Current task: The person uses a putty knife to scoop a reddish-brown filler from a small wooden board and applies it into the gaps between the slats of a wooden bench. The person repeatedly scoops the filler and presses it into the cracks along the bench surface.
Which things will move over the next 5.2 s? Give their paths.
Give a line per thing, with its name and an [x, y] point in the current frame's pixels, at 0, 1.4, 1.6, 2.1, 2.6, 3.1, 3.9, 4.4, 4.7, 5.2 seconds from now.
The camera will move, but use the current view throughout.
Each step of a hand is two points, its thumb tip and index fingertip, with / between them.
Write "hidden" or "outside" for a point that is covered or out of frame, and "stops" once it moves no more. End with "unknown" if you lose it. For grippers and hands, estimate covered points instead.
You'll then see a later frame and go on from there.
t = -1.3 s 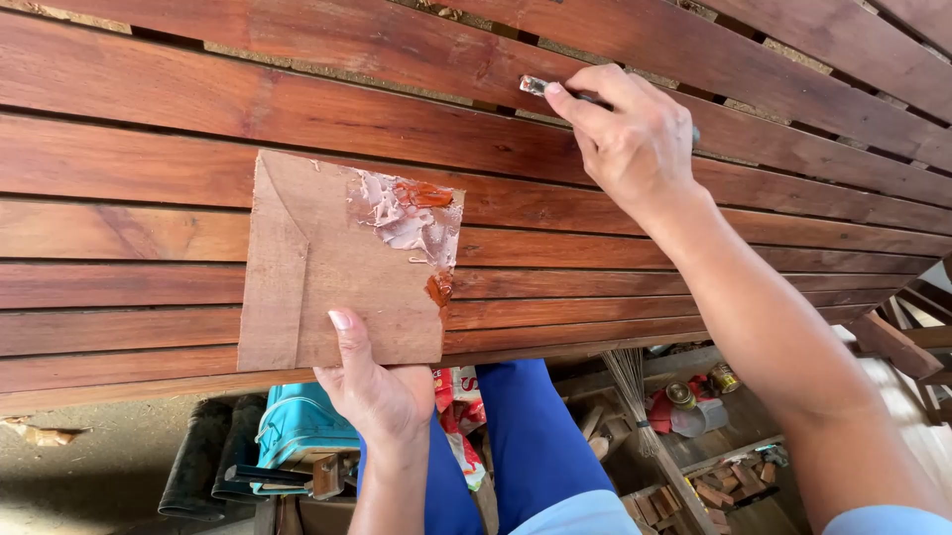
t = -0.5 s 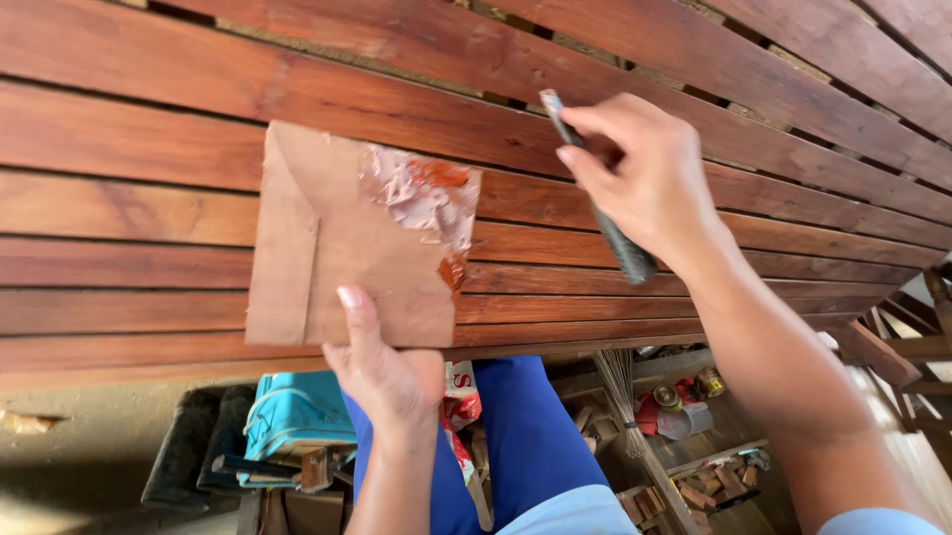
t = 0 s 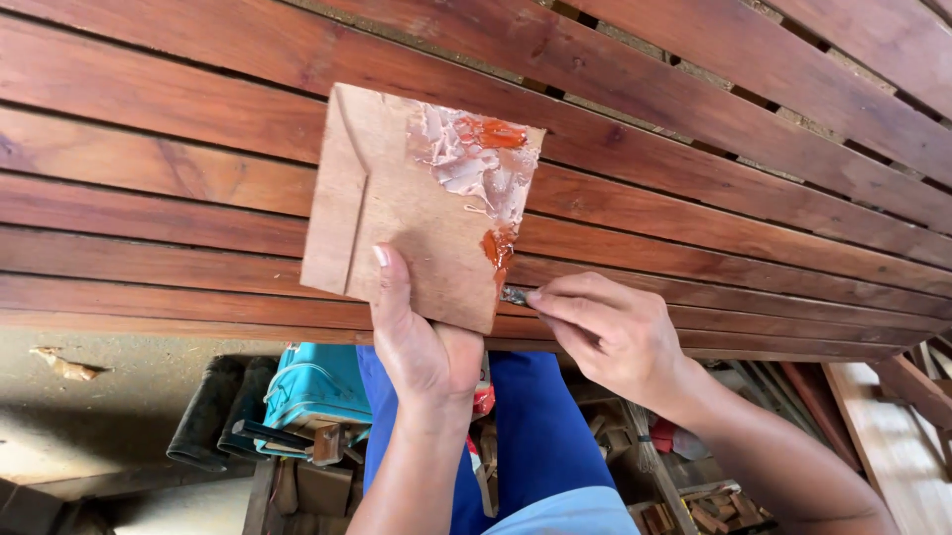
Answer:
small wooden board with filler: [419, 208] [400, 212] [387, 223] [374, 225] [371, 227] [370, 231] [478, 221] [477, 244] [457, 227] [432, 236]
black-handled putty knife: [558, 309] [669, 108] [660, 64] [660, 48] [617, 139] [602, 161] [656, 351] [652, 363] [619, 345] [644, 341]
left hand: [379, 237]/[389, 218] [388, 257]/[361, 237] [375, 269]/[347, 240] [361, 272]/[337, 239] [359, 275]/[335, 242] [359, 280]/[331, 243] [469, 281]/[428, 263] [453, 295]/[438, 269] [433, 266]/[427, 242] [415, 289]/[389, 266]
right hand: [542, 308]/[525, 304] [644, 94]/[626, 75] [637, 57]/[608, 50] [626, 47]/[600, 62] [590, 116]/[596, 67] [571, 125]/[577, 99] [629, 342]/[620, 321] [626, 348]/[615, 339] [589, 329]/[587, 337] [614, 328]/[601, 306]

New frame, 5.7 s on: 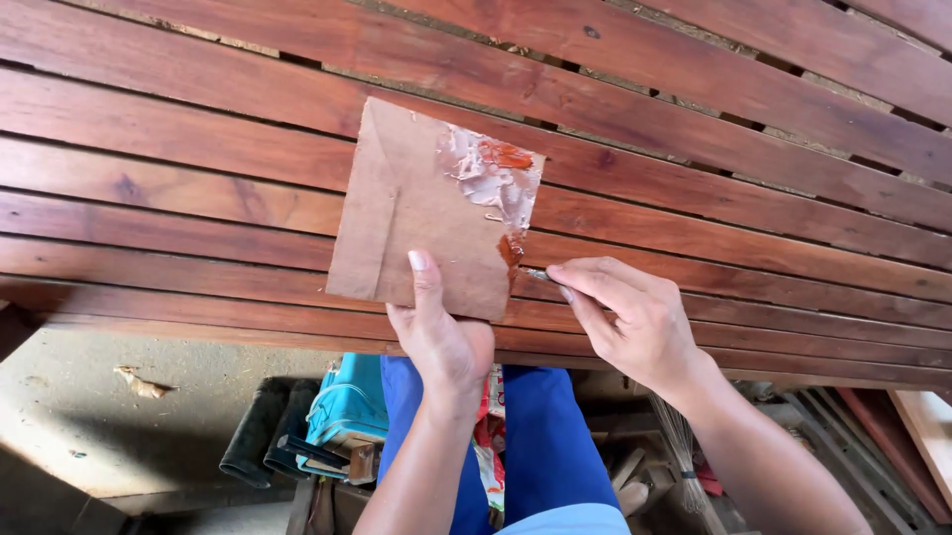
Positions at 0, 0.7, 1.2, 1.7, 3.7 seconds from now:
small wooden board with filler: [436, 213] [416, 216] [397, 219] [392, 219] [396, 230]
black-handled putty knife: [583, 293] [658, 151] [662, 49] [660, 56] hidden
left hand: [410, 259]/[397, 245] [396, 263]/[384, 248] [377, 257]/[361, 262] [374, 255]/[359, 256] [387, 262]/[358, 240]
right hand: [568, 282]/[546, 277] [632, 141]/[614, 125] [643, 36]/[618, 23] [632, 43]/[614, 45] unknown

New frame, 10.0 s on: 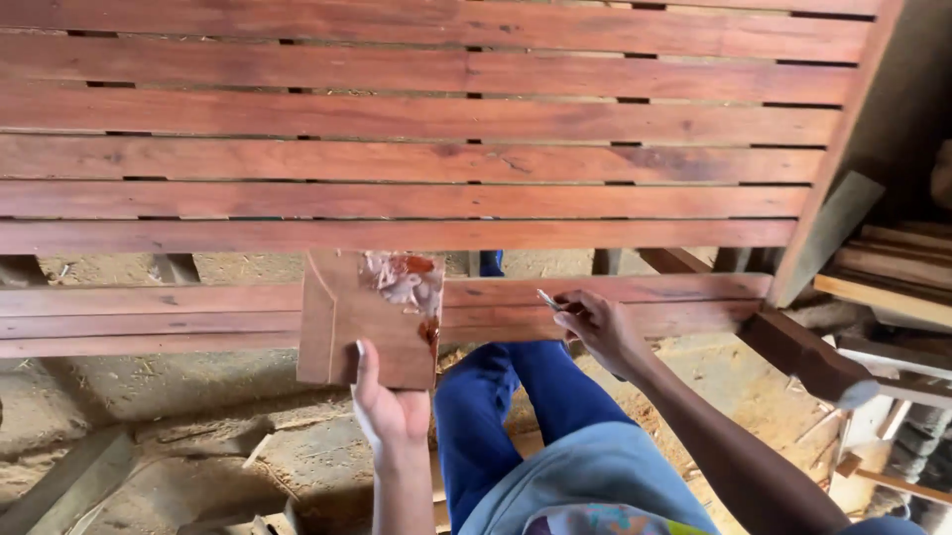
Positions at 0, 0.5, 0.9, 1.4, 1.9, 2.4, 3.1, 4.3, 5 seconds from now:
small wooden board with filler: [372, 317] [369, 165] [348, 128] [340, 101] [345, 118] [343, 119] [303, 148] [303, 155] [358, 148]
black-handled putty knife: [573, 314] [493, 218] [454, 181] [429, 175] [436, 165] [427, 165] outside [492, 18] [459, 170]
left hand: [365, 342]/[367, 313] [360, 173]/[354, 172] [335, 140]/[330, 143] [325, 98]/[328, 112] [338, 148]/[326, 146] [338, 149]/[326, 148] [300, 170]/[300, 168] [299, 177]/[303, 185] [349, 175]/[328, 172]
right hand: [561, 316]/[556, 305] [475, 215]/[474, 197] [432, 181]/[430, 163] [410, 173]/[402, 162] [424, 158]/[412, 153] [420, 152]/[407, 151] outside outside [453, 170]/[444, 153]

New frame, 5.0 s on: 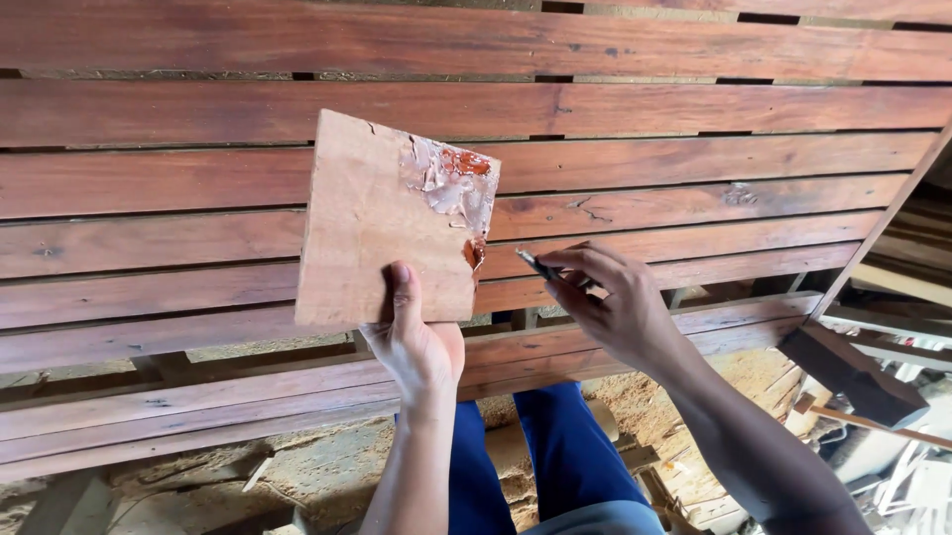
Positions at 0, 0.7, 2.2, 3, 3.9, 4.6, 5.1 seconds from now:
small wooden board with filler: [396, 226] [423, 211] [412, 179] [390, 145] [404, 108] outside outside
black-handled putty knife: [562, 282] [573, 307] [544, 249] [555, 217] [526, 192] [553, 100] [534, 42]
left hand: [391, 270]/[355, 259] [419, 262]/[397, 250] [418, 220]/[345, 200] [385, 189]/[355, 184] [422, 170]/[360, 134] outside outside
right hand: [552, 281]/[540, 259] [555, 301]/[535, 295] [524, 245]/[515, 245] [527, 210]/[518, 203] [517, 190]/[500, 179] [542, 101]/[539, 69] [521, 39]/outside

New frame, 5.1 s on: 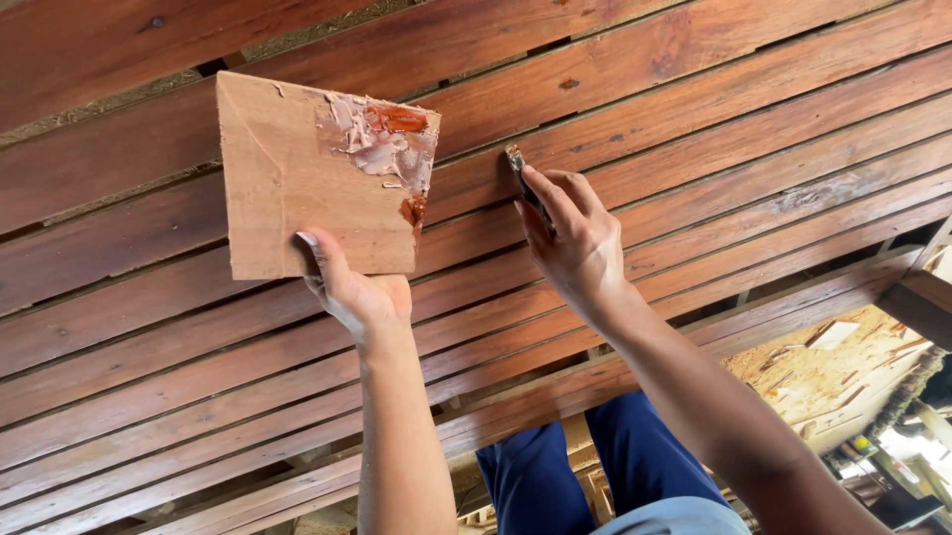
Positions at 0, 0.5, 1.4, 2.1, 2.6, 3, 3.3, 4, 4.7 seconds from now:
black-handled putty knife: [537, 204] [534, 230] [467, 266] [467, 282] [527, 232] [530, 222] [531, 219] [526, 226] [620, 136]
left hand: [304, 221]/[287, 213] [307, 219]/[288, 213] [315, 227]/[289, 218] [313, 221]/[282, 213] [325, 215]/[306, 225] [317, 222]/[291, 213] [314, 221]/[286, 212] [310, 220]/[282, 213] [311, 235]/[312, 240]
right hand: [524, 199]/[523, 169] [517, 206]/[513, 186] [454, 256]/[432, 238] [447, 265]/[428, 249] [517, 230]/[507, 202] [516, 205]/[516, 175] [516, 202]/[516, 173] [511, 207]/[513, 175] [583, 140]/[535, 139]

